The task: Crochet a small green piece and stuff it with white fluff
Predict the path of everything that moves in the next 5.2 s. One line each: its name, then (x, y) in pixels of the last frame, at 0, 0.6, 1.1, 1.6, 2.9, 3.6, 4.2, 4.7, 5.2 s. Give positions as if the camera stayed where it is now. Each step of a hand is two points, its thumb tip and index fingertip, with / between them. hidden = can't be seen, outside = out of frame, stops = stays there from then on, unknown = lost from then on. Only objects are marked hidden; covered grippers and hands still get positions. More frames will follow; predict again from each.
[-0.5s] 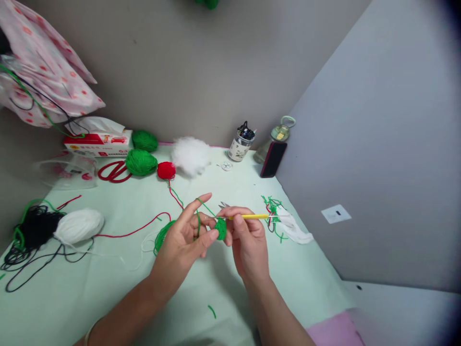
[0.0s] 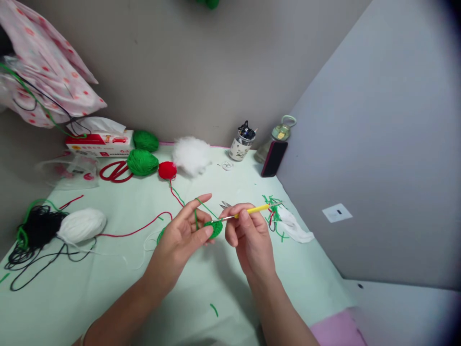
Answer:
yellow-handled crochet hook: (252, 210) (259, 217) (255, 242) (257, 222) (259, 220) (253, 231) (250, 213) (254, 222) (254, 217)
small green crocheted piece: (215, 229) (210, 229) (208, 226) (213, 229) (212, 230) (213, 230) (213, 241) (217, 236) (216, 237)
left hand: (215, 222)/(211, 197) (210, 223)/(208, 199) (214, 225)/(206, 200) (215, 221)/(213, 198) (212, 226)/(215, 207) (215, 227)/(216, 206) (220, 244)/(226, 213) (220, 225)/(223, 205) (222, 232)/(221, 206)
right hand: (240, 207)/(231, 215) (245, 215)/(231, 221) (227, 233)/(214, 227) (236, 216)/(225, 219) (241, 218)/(228, 223) (229, 224)/(218, 223) (244, 209)/(236, 219) (237, 222)/(226, 224) (241, 216)/(231, 222)

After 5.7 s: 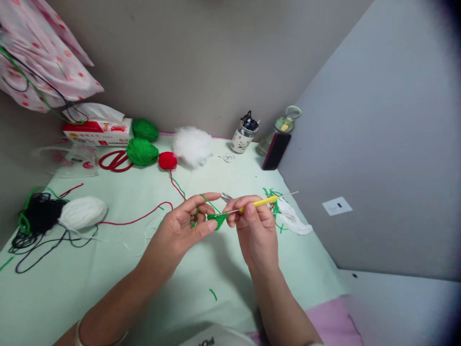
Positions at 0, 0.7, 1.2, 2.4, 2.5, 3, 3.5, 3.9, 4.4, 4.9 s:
yellow-handled crochet hook: (258, 204) (258, 240) (254, 217) (251, 231) (234, 250) (258, 214) (258, 205) (264, 216) (270, 212) (268, 213)
left hand: (217, 218)/(218, 197) (217, 216)/(214, 194) (218, 215)/(220, 197) (219, 213)/(220, 193) (219, 211)/(217, 191) (218, 216)/(222, 196) (219, 221)/(219, 195) (217, 217)/(226, 205) stops
right hand: (247, 201)/(236, 208) (230, 228)/(217, 222) (233, 212)/(224, 210) (225, 221)/(213, 214) (223, 223)/(211, 214) (241, 212)/(231, 214) (245, 203)/(234, 208) (242, 207)/(230, 208) (253, 209)/(242, 211) (250, 209)/(239, 210)

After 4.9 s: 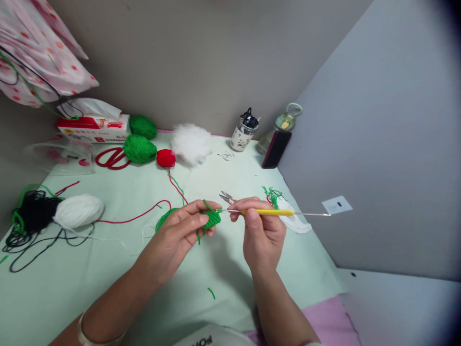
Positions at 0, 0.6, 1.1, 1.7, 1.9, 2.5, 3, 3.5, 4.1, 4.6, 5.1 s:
yellow-handled crochet hook: (267, 212) (258, 206) (263, 213) (229, 264) (266, 221) (259, 210) (257, 212) (263, 213) (262, 210) (263, 212) (256, 206)
left hand: (214, 212)/(222, 206) (217, 218)/(210, 187) (212, 215)/(211, 191) (214, 219)/(208, 192) (214, 209)/(215, 192) (214, 214)/(217, 191) (218, 217)/(221, 198) (211, 215)/(213, 198) (213, 212)/(214, 191) (211, 207)/(217, 195) (212, 213)/(212, 192)
right hand: (249, 209)/(238, 209) (242, 205)/(232, 207) (244, 212)/(230, 215) (214, 230)/(206, 222) (239, 217)/(228, 213) (242, 209)/(231, 211) (236, 209)/(226, 209) (244, 211)/(230, 213) (240, 209)/(229, 211) (239, 208)/(229, 207) (235, 205)/(226, 207)

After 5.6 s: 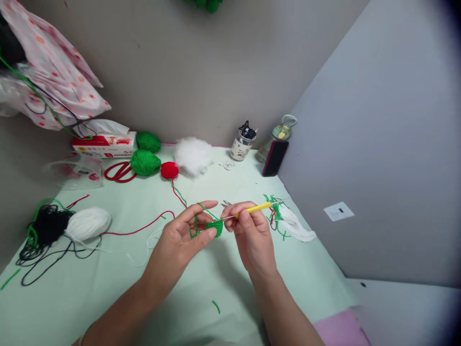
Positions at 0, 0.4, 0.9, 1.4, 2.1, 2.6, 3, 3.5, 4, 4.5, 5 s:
yellow-handled crochet hook: (254, 209) (257, 222) (259, 217) (258, 224) (246, 203) (249, 204) (252, 207) (253, 211) (232, 272) (259, 226) (250, 221)
small green crocheted piece: (215, 228) (208, 225) (209, 226) (201, 223) (206, 225) (204, 224) (205, 223) (202, 223) (197, 219) (197, 221) (199, 230)
left hand: (217, 225)/(217, 205) (213, 223)/(212, 205) (212, 220)/(212, 197) (206, 213)/(211, 201) (211, 223)/(210, 198) (208, 224)/(208, 201) (206, 220)/(207, 199) (204, 219)/(205, 199) (195, 219)/(204, 203) (199, 211)/(200, 193) (204, 218)/(210, 195)
right hand: (241, 209)/(233, 215) (236, 221)/(222, 223) (235, 215)/(224, 219) (230, 219)/(220, 217) (234, 202)/(226, 212) (235, 204)/(223, 212) (237, 204)/(225, 209) (234, 210)/(222, 215) (212, 237)/(195, 232) (234, 221)/(223, 216) (227, 219)/(216, 219)

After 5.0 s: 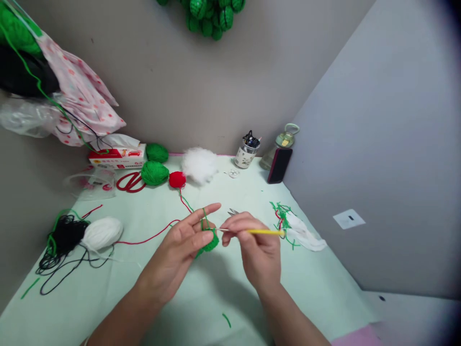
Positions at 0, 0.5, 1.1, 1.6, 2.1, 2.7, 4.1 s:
yellow-handled crochet hook: (261, 232) (260, 231) (258, 214) (241, 287) (262, 224) (239, 277) (257, 216)
small green crocheted piece: (211, 240) (217, 236) (215, 234) (221, 236) (219, 238) (220, 233) (215, 238)
left hand: (216, 229)/(219, 205) (222, 231)/(221, 211) (215, 229)/(214, 209) (217, 227)/(215, 204) (218, 232)/(217, 206) (218, 227)/(216, 205) (222, 238)/(220, 209)
right hand: (239, 230)/(228, 230) (236, 226)/(226, 224) (247, 212)/(236, 220) (223, 244)/(210, 242) (241, 222)/(229, 224) (225, 243)/(209, 238) (245, 214)/(235, 223)

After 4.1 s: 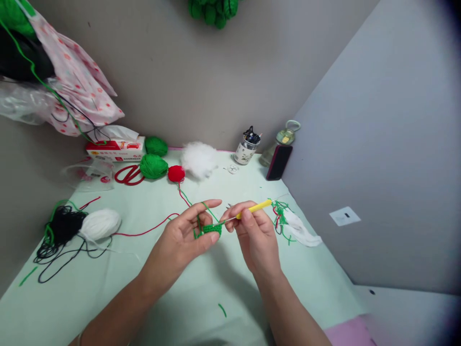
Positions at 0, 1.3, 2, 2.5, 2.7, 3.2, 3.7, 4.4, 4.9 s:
yellow-handled crochet hook: (254, 209) (259, 230) (258, 210) (250, 264) (264, 245) (233, 266) (258, 214) (263, 232) (248, 263)
small green crocheted piece: (212, 230) (214, 230) (220, 230) (212, 227) (216, 230) (214, 230) (222, 229) (212, 228) (209, 226)
left hand: (220, 230)/(218, 202) (219, 223)/(216, 197) (217, 224)/(220, 206) (218, 225)/(215, 202) (216, 220)/(221, 205) (218, 220)/(221, 205) (220, 227)/(225, 207) (215, 228)/(219, 209) (211, 226)/(218, 208)
right hand: (243, 207)/(232, 216) (233, 225)/(222, 224) (246, 208)/(237, 214) (228, 238)/(212, 232) (237, 231)/(224, 227) (221, 236)/(208, 230) (239, 212)/(228, 215) (239, 229)/(225, 228) (222, 240)/(209, 235)

